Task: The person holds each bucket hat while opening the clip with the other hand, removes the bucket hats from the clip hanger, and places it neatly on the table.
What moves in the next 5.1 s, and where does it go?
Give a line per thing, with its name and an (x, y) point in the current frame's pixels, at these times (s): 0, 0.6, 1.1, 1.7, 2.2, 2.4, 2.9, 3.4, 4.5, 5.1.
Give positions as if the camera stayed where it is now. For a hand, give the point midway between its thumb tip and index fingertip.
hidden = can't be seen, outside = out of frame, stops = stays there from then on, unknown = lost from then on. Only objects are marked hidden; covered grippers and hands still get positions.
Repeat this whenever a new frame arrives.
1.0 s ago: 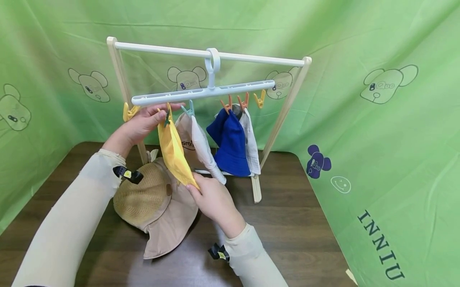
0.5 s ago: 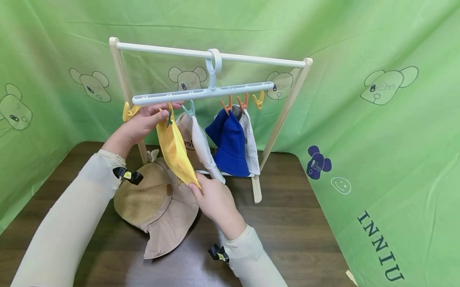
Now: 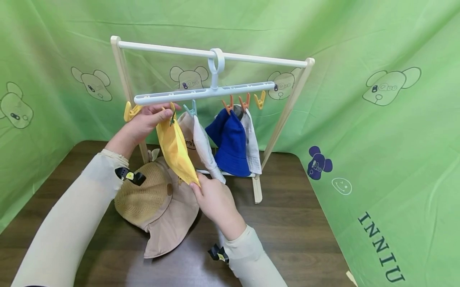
yellow bucket hat: (176, 151) (176, 151) (176, 153) (177, 154) (176, 155) (176, 156) (177, 157) (177, 159) (179, 163) (180, 168)
left hand: (189, 110) (190, 101) (190, 101) (189, 111) stops
right hand: (204, 182) (204, 182) (207, 181) (210, 181) (211, 186) (212, 188) (213, 188) (215, 190) (218, 192) (218, 196)

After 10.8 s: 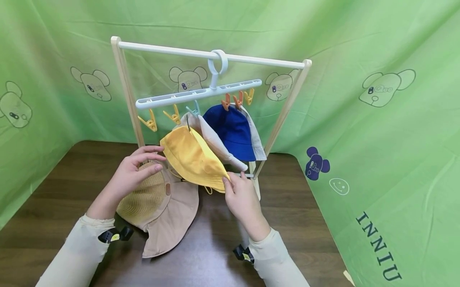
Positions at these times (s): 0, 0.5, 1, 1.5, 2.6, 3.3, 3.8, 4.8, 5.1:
yellow bucket hat: (194, 158) (194, 158) (195, 157) (195, 158) (200, 163) (179, 174) (176, 179) (178, 186) (181, 187)
left hand: (175, 163) (176, 165) (172, 162) (164, 158) (160, 156) stops
right hand: (237, 182) (236, 180) (240, 177) (238, 178) (246, 181) (222, 194) (215, 204) (207, 208) (201, 207)

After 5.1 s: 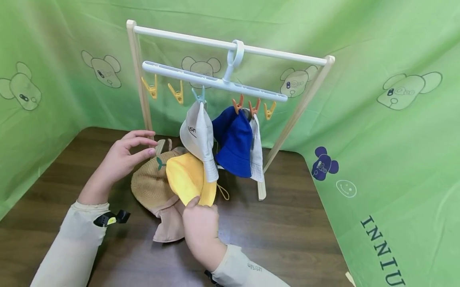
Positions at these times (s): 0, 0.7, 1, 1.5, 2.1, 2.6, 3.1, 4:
right hand: (208, 202) (204, 212) (199, 214) (199, 219) stops

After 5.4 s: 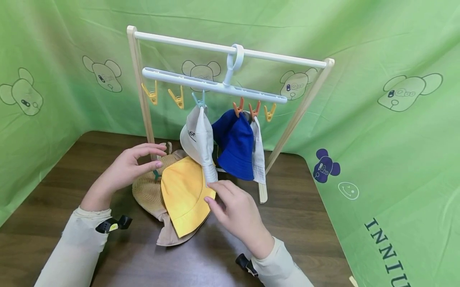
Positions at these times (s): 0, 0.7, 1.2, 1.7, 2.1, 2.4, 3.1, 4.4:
left hand: (176, 160) (178, 161) (179, 162) (189, 163) (197, 155) (200, 141) (208, 118) (216, 102)
right hand: (219, 191) (225, 182) (225, 180) (221, 175) (224, 172) (224, 173) (227, 172) (230, 171)

